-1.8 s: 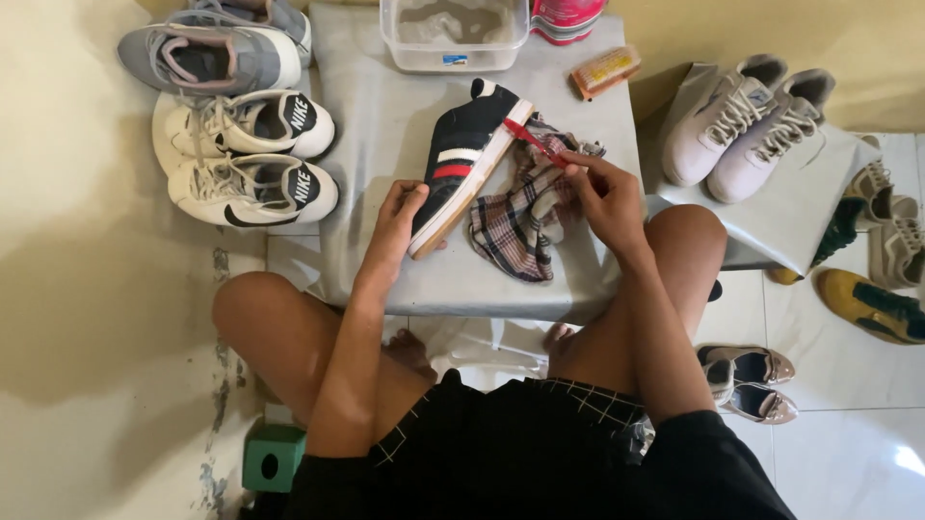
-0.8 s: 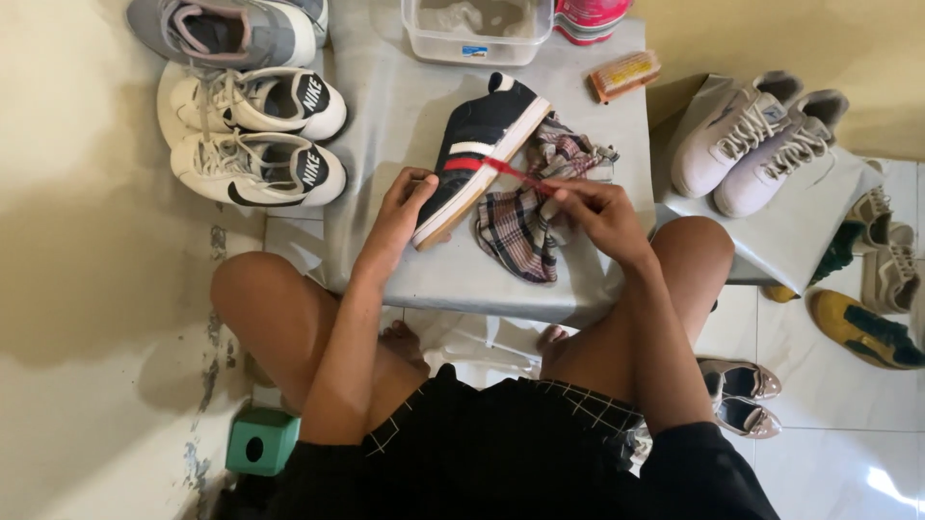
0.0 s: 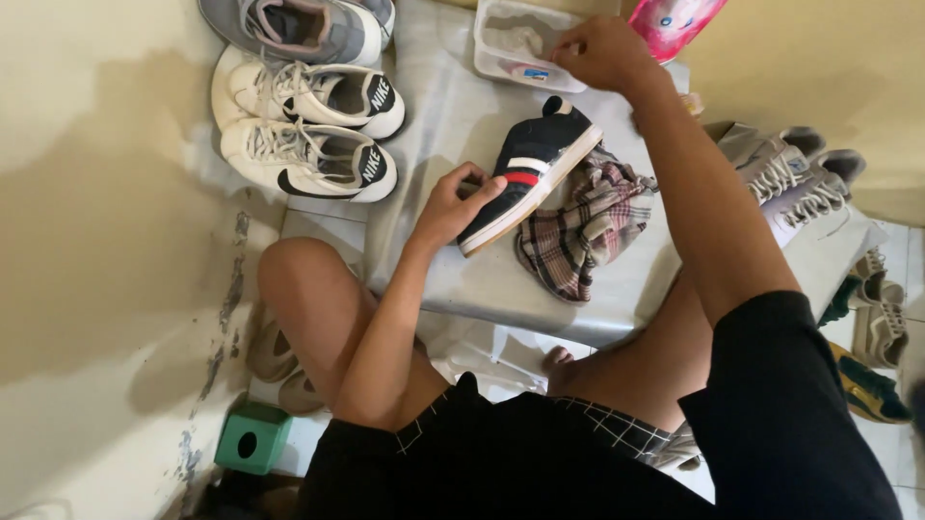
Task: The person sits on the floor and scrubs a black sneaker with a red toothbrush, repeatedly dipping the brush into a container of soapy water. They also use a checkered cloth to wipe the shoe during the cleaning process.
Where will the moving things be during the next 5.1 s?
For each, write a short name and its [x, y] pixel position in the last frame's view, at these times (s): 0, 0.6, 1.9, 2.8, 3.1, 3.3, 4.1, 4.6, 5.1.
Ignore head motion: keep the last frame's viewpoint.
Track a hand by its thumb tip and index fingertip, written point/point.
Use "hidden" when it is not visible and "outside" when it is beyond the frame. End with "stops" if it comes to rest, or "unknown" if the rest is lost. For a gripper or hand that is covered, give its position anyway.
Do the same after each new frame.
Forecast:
black sneaker with red and white stripes: [530, 170] [523, 175] [518, 175] [520, 180] [522, 181] [522, 179] [519, 181] [525, 179] [510, 185]
red toothbrush: [555, 58] [587, 51] [556, 221] [551, 231] [548, 238] [587, 194] [591, 191] [616, 145] [553, 134]
left hand: [501, 184]/[490, 194] [495, 184]/[489, 181] [498, 177]/[484, 193] [503, 177]/[487, 196] [503, 177]/[487, 196] [505, 179]/[488, 196] [499, 176]/[487, 192] [507, 177]/[492, 193] [500, 181]/[495, 176]
right hand: [564, 54]/[559, 49] [625, 52]/[612, 47] [579, 240]/[577, 228] [575, 251]/[572, 243] [575, 259]/[571, 246] [606, 220]/[600, 207] [603, 212]/[601, 203] [597, 193]/[627, 195] [563, 157]/[575, 161]

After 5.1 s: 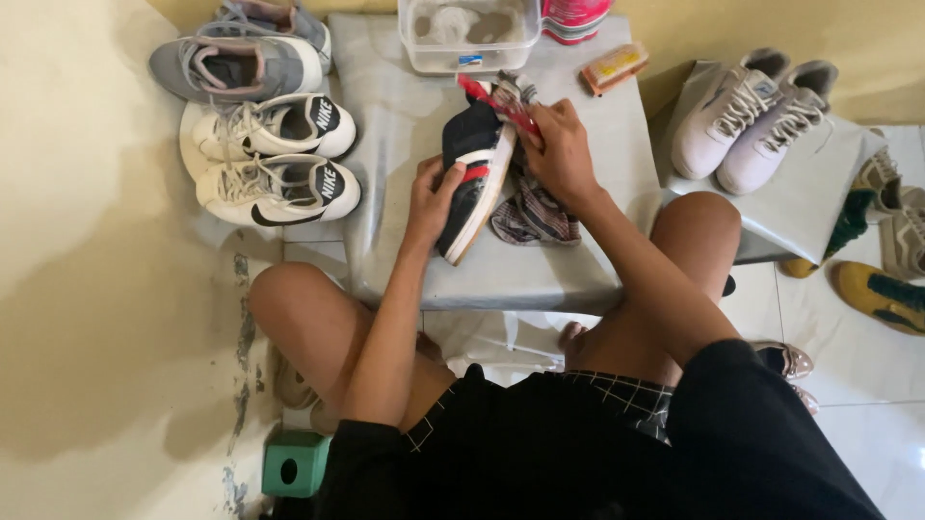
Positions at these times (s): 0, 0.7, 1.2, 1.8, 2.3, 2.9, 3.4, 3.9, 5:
red toothbrush: [500, 108] [595, 74] [491, 201] [630, 64] [496, 195] [546, 75] [540, 145] [572, 71] hidden
checkered cloth: [535, 188] [548, 181] [519, 208] [556, 184] [523, 218] [546, 194] [543, 210] [551, 201] [551, 201]
left hand: [464, 166]/[461, 163] [467, 164]/[464, 163] [464, 162]/[463, 163] [460, 166]/[462, 162] [463, 163]/[465, 162] [468, 165]/[468, 160] [464, 164]/[463, 158] [456, 159]/[459, 157] [478, 218]/[437, 172]
right hand: [515, 128]/[527, 129] [582, 123]/[593, 132] [489, 203]/[504, 209] [597, 106]/[613, 123] [500, 203]/[498, 192] [543, 112]/[560, 118] [551, 170]/[562, 160] [602, 93]/[616, 95] unknown

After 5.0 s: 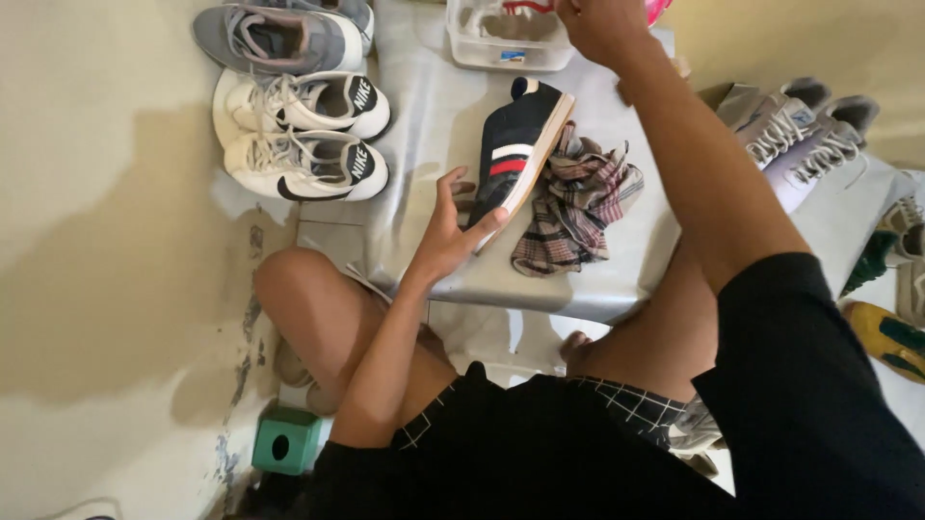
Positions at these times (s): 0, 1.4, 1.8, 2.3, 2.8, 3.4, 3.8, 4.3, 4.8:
red toothbrush: hidden [599, 148] [570, 170] [594, 152] [565, 182] [559, 188] [568, 172] [555, 187] [548, 197]
left hand: [501, 219]/[462, 169] [504, 221]/[479, 178] stops

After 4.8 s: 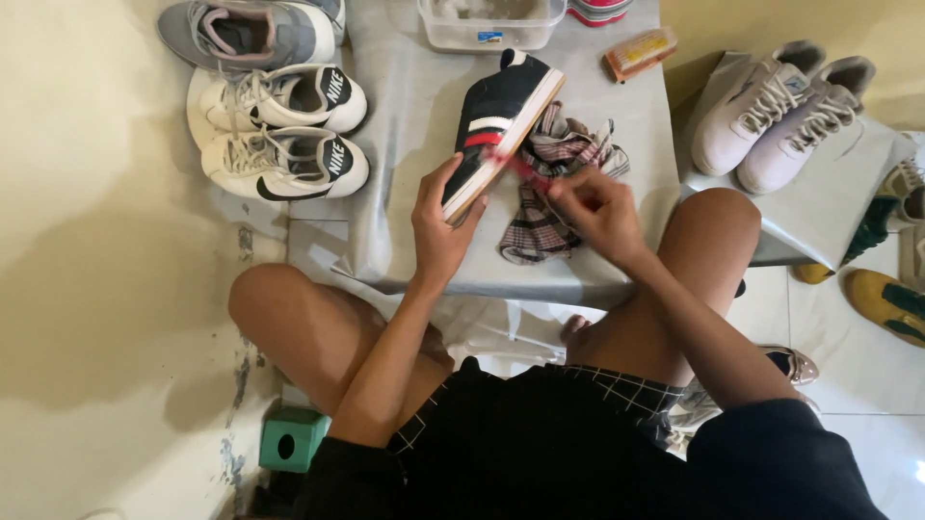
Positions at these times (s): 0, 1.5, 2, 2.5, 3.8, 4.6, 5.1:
red toothbrush: [530, 175] [575, 124] [549, 157] [573, 121] [571, 123] [558, 143] [563, 138]
right hand: [546, 193]/[555, 189] [582, 147]/[595, 150] [572, 166]/[581, 162] [585, 147]/[593, 144] [594, 144]/[596, 139] [562, 169]/[580, 183] [582, 160]/[590, 171]

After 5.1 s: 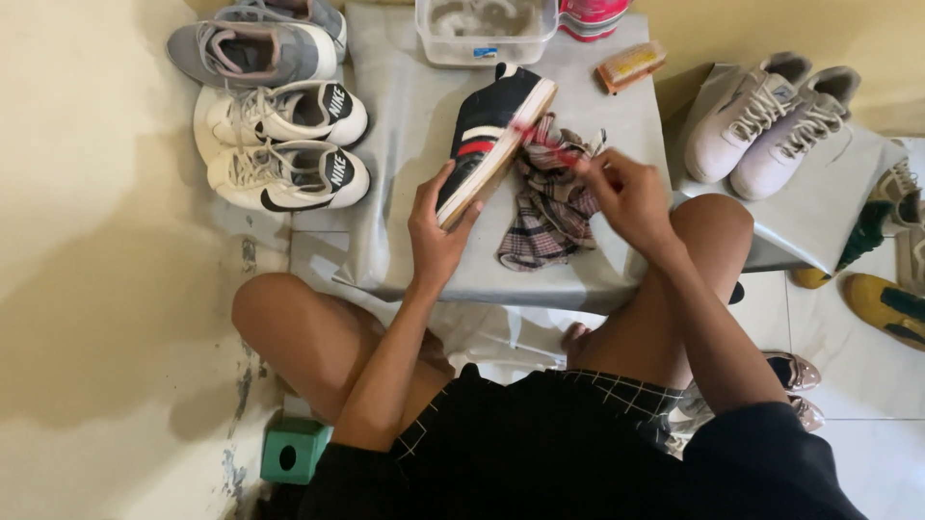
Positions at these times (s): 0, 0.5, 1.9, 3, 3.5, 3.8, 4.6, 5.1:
red toothbrush: [556, 150] [574, 96] [446, 246] [501, 167] [470, 193] [565, 95] [535, 33] [514, 53]
checkered cloth: [552, 195] [551, 198] [517, 199] [530, 182] [521, 182] [537, 190] [562, 171] [563, 170]
left hand: [484, 203]/[452, 160] [480, 199]/[456, 161] [484, 207]/[459, 173] [505, 221]/[467, 175] [504, 231]/[466, 156] [505, 220]/[459, 154] [491, 219]/[460, 154] [491, 218]/[460, 152]
right hand: [576, 171]/[584, 181] [571, 159]/[596, 148] [463, 241]/[485, 246] [496, 192]/[520, 202] [485, 197]/[512, 213] [554, 138]/[576, 162] [542, 28]/[560, 29] [514, 25]/[521, 28]

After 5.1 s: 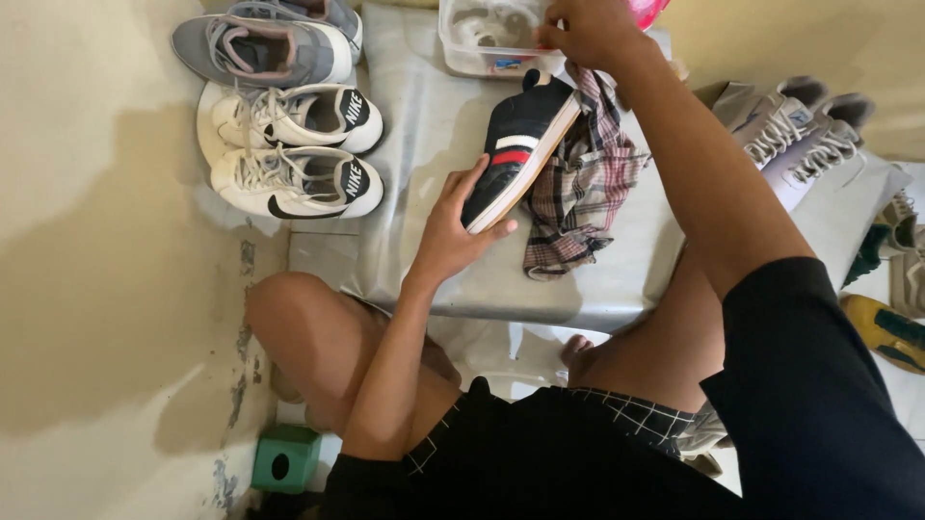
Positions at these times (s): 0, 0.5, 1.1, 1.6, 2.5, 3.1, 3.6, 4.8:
red toothbrush: [541, 59] [586, 46] [579, 90] [566, 170] [567, 172] [564, 184] [546, 201] [586, 163]
left hand: [517, 227]/[489, 158] [496, 226]/[483, 162] [497, 218]/[464, 168] [474, 208]/[470, 164] [473, 203]/[471, 164] [474, 198]/[473, 164] [473, 199]/[474, 163] [480, 195]/[477, 164]
right hand: [544, 31]/[550, 35] [609, 40]/[617, 38] [616, 96]/[595, 125] [594, 181]/[585, 171] [588, 200]/[579, 195] [580, 214]/[571, 209] [577, 224]/[569, 206] [602, 196]/[598, 185]

